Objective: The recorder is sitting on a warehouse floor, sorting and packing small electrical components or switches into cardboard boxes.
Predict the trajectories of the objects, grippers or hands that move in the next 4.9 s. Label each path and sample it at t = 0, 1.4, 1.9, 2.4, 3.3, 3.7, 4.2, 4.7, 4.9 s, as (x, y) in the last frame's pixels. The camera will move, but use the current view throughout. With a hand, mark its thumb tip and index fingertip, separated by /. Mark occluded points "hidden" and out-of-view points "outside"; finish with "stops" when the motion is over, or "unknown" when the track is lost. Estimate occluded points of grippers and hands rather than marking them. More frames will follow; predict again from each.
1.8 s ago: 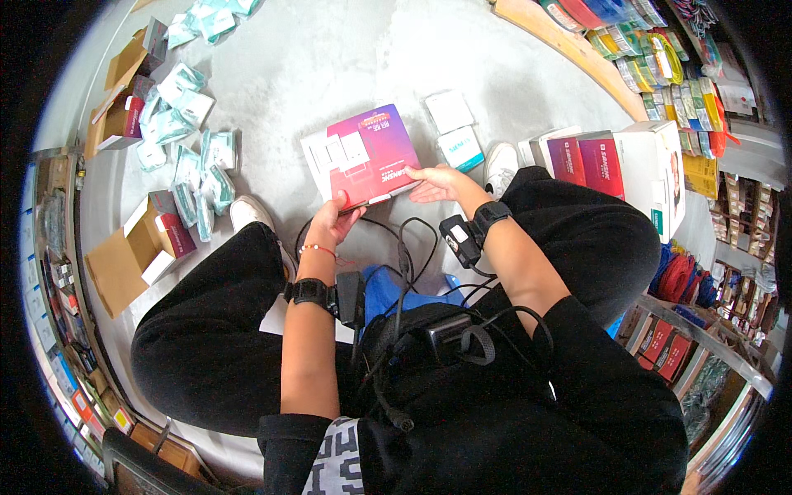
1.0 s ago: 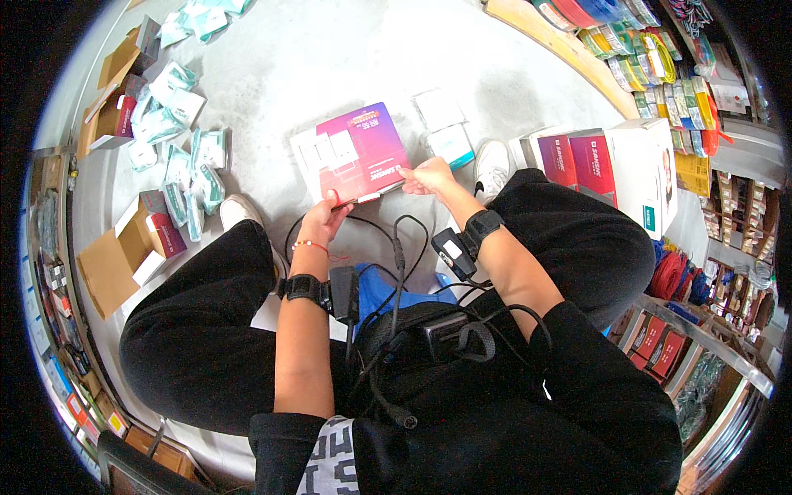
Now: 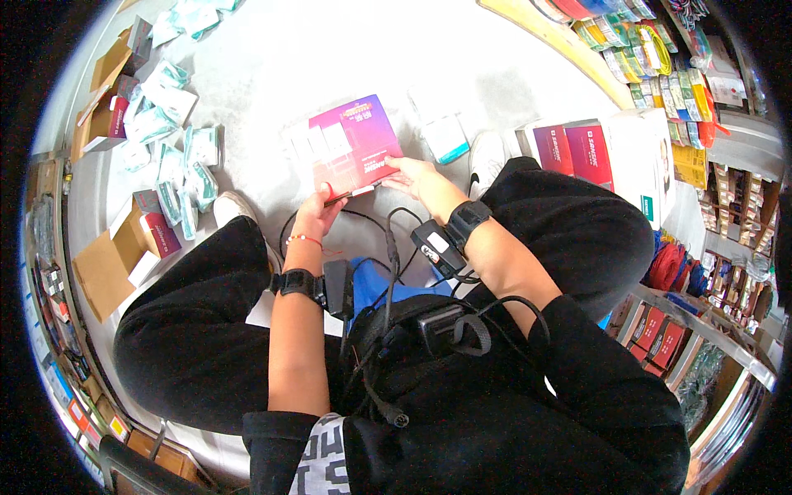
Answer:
left hand: (325, 179)/(331, 184) (330, 177)/(332, 175) (334, 175)/(336, 177) stops
right hand: (383, 155)/(385, 163) (384, 164)/(382, 167) (375, 170)/(375, 175) (369, 189)/(367, 183) (368, 178)/(366, 182) (362, 179)/(361, 183) (361, 180)/(358, 181) (371, 170)/(362, 169) (367, 159)/(360, 164)

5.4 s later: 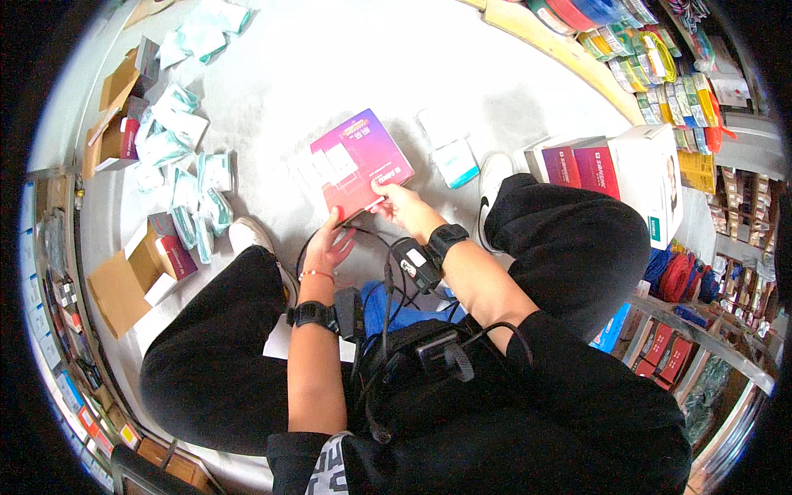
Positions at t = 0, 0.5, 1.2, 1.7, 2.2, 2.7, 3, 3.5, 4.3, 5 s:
pink and purple switch box: (353, 165) (353, 165) (353, 166) (352, 166) (352, 170) (354, 179) (351, 142) (521, 11) (406, 177) (127, 441)
left hand: (335, 206)/(340, 213) (308, 213)/(308, 218) (321, 210)/(323, 210) (328, 210)/(326, 215) (288, 191)/(304, 194) (295, 186)/(320, 175) (280, 156)/(303, 142) outside outside/(118, 221) (136, 476)/(133, 439)
right hand: (372, 180)/(374, 190) (374, 180)/(376, 188) (370, 176)/(378, 200) (370, 178)/(374, 197) (429, 142)/(425, 160) (389, 141)/(382, 150) (380, 110)/(386, 94) (667, 109)/(622, 38) (661, 144)/(548, 85) (137, 462)/(141, 423)

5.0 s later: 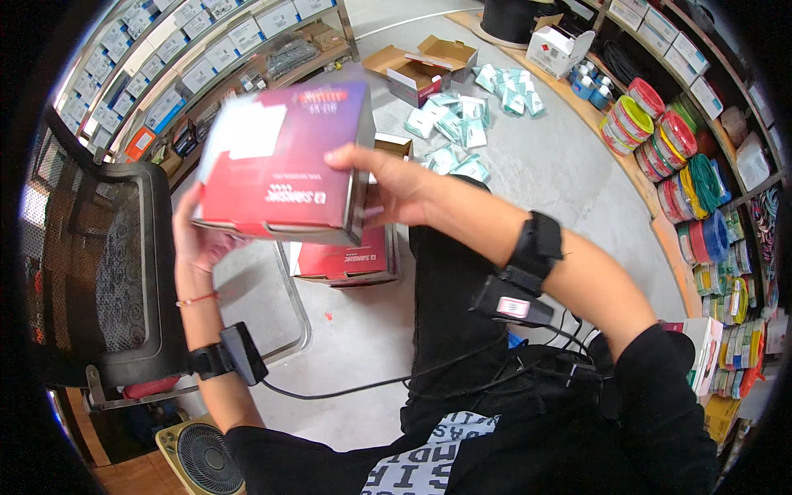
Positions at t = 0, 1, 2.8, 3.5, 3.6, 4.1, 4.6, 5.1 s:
pink and purple switch box: (287, 161) (332, 212) stops
pink and purple box with open lid: (391, 148) (391, 148) (343, 147) (330, 161) (361, 169) (519, 74) (650, 228) (649, 239)
left hand: (197, 183)/(236, 182) (273, 222)/(274, 212) (365, 134)/(361, 136) (384, 194)/(372, 193) (386, 185)/(372, 185) (477, 61)/(471, 37) (579, 138)/(592, 143) (581, 161)/(584, 157)
right hand: (335, 164)/(332, 179) (348, 234)/(365, 229) (693, 255)/(685, 252) (679, 236)/(669, 232) (679, 236)/(670, 232) (675, 223)/(668, 218) (676, 210)/(652, 197) (674, 218)/(650, 210)

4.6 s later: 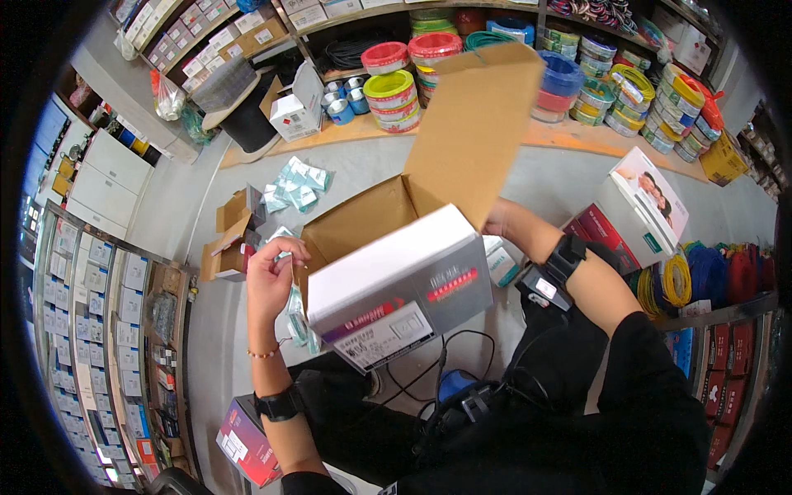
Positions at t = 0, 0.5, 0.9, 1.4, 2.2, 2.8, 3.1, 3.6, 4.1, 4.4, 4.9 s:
pink and purple box with open lid: (398, 266) (416, 260) (378, 251) (433, 285) (420, 273) (404, 204) (367, 226) (359, 255) (368, 258) (385, 261) (415, 263)
left hand: (293, 257)/(298, 253) (320, 259)/(316, 256) (338, 269)/(344, 261) (385, 291)/(394, 278) (377, 281)/(394, 268) (362, 274)/(349, 236) (342, 267)/(316, 248) (324, 265)/(315, 270) (323, 276)/(322, 272) (321, 276)/(321, 274) (345, 275)/(338, 276)
right hand: (440, 172)/(418, 182) (445, 182)/(423, 200) (452, 184)/(457, 188) (425, 257)/(441, 281) (444, 272)/(449, 271) (439, 197)/(436, 186) (413, 223)/(408, 206) (387, 265)/(380, 247) (402, 230)/(408, 207) (445, 218)/(457, 207) (455, 240)/(458, 223)

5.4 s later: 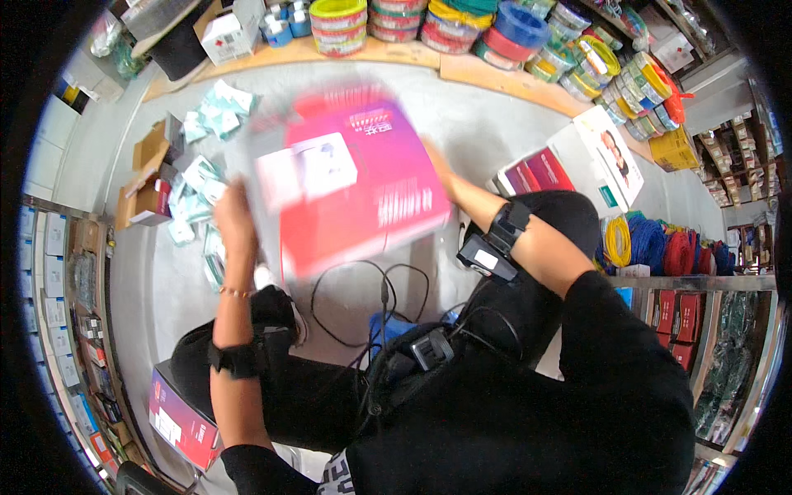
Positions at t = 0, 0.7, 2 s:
pink and purple box with open lid: (349, 186) (343, 206) (364, 209)
left hand: (252, 196)/(246, 190) (292, 212)/(280, 225) (247, 287)/(242, 290)
right hand: (401, 166)/(404, 162) (398, 186)/(400, 186) (404, 208)/(411, 197)

